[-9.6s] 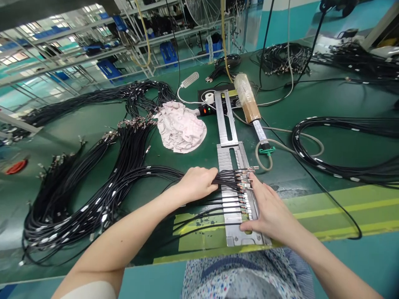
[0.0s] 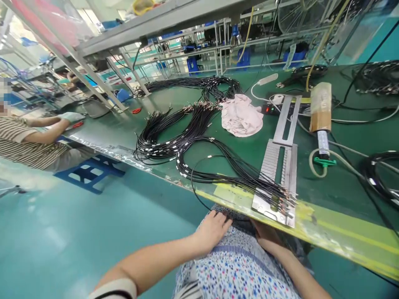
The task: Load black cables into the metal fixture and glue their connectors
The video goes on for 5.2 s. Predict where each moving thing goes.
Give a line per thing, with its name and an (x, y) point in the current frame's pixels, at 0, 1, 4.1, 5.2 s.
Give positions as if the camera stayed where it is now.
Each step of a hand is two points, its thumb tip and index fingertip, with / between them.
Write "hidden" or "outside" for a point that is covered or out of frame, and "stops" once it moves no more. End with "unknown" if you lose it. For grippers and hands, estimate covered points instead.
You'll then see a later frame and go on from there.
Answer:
bundle of black cables: (181, 162) (182, 149) hidden hidden
left hand: (223, 228)/(230, 222) (196, 173)/(202, 166) (168, 149)/(167, 143) (165, 136)/(164, 136)

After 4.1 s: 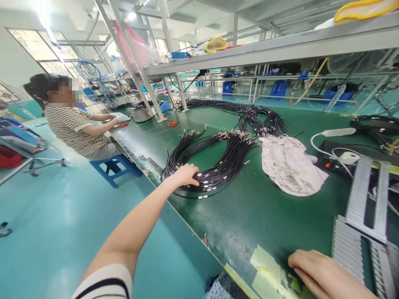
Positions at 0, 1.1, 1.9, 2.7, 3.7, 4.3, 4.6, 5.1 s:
bundle of black cables: hidden hidden (194, 169) (203, 164) (279, 281) (265, 257) (270, 266) (250, 255)
left hand: (198, 184)/(199, 175) (200, 171)/(199, 169) (203, 160)/(202, 160) (204, 142)/(211, 144) (345, 225)/(324, 221) (298, 190)/(300, 193) (305, 209)/(307, 219) (275, 174)/(281, 179)
right hand: (296, 270)/(293, 277) (255, 255)/(252, 265) (214, 150)/(210, 152) (199, 159)/(200, 157) outside/(367, 187) (378, 178)/(342, 164) (319, 172)/(330, 186) (331, 167)/(316, 182)

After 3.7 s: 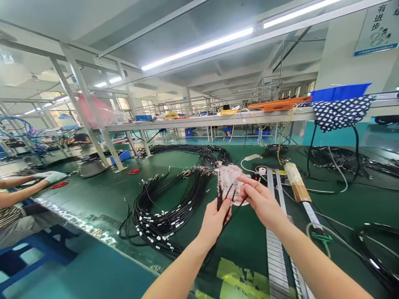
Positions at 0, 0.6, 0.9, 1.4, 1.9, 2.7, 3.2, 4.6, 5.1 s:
bundle of black cables: (212, 245) (202, 233) (204, 235) (196, 239) (200, 238) (205, 237) (211, 239) (216, 239) (211, 261)
left hand: (231, 198)/(233, 204) (211, 188)/(219, 192) (216, 197)/(224, 204) (203, 184)/(211, 188) (222, 190)/(219, 194) (222, 189)/(226, 196) (229, 201)/(227, 212) (236, 194)/(238, 206) (248, 220)/(245, 228)
right hand: (243, 184)/(236, 179) (228, 173)/(224, 171) (211, 176)/(220, 182) (217, 173)/(218, 182) (211, 177)/(212, 183) (220, 177)/(226, 174) (232, 175)/(233, 176) (231, 187)/(228, 187) (241, 200)/(236, 204)

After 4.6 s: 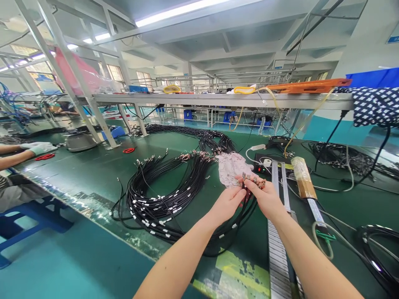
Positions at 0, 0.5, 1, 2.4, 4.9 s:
bundle of black cables: (221, 237) (214, 257) (206, 241) (223, 237) (228, 191)
left hand: (248, 189)/(247, 202) (255, 216)/(251, 224) (199, 174)/(197, 173) (222, 219)/(224, 212) (122, 151)/(131, 147)
right hand: (243, 180)/(238, 180) (251, 195)/(244, 198) (260, 190)/(254, 191) (219, 182)/(212, 178) unknown

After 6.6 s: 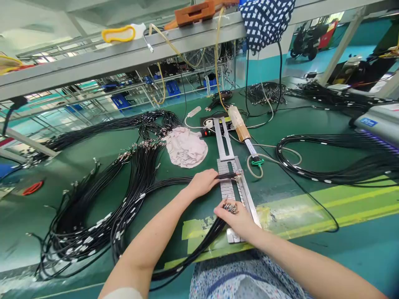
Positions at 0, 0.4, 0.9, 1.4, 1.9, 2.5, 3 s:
bundle of black cables: (118, 237) (120, 234) (126, 215) stops
left hand: (219, 182)/(218, 181) (215, 177)/(216, 180) (209, 164)/(210, 166) (210, 164)/(211, 169) (210, 168)/(219, 167) (218, 175)/(217, 177) (211, 167)/(212, 172)
right hand: (217, 209)/(220, 212) (247, 186)/(244, 177) (238, 162)/(234, 162) (239, 163)/(231, 162) (228, 167)/(226, 166) (230, 165)/(226, 165) (238, 161)/(231, 157)

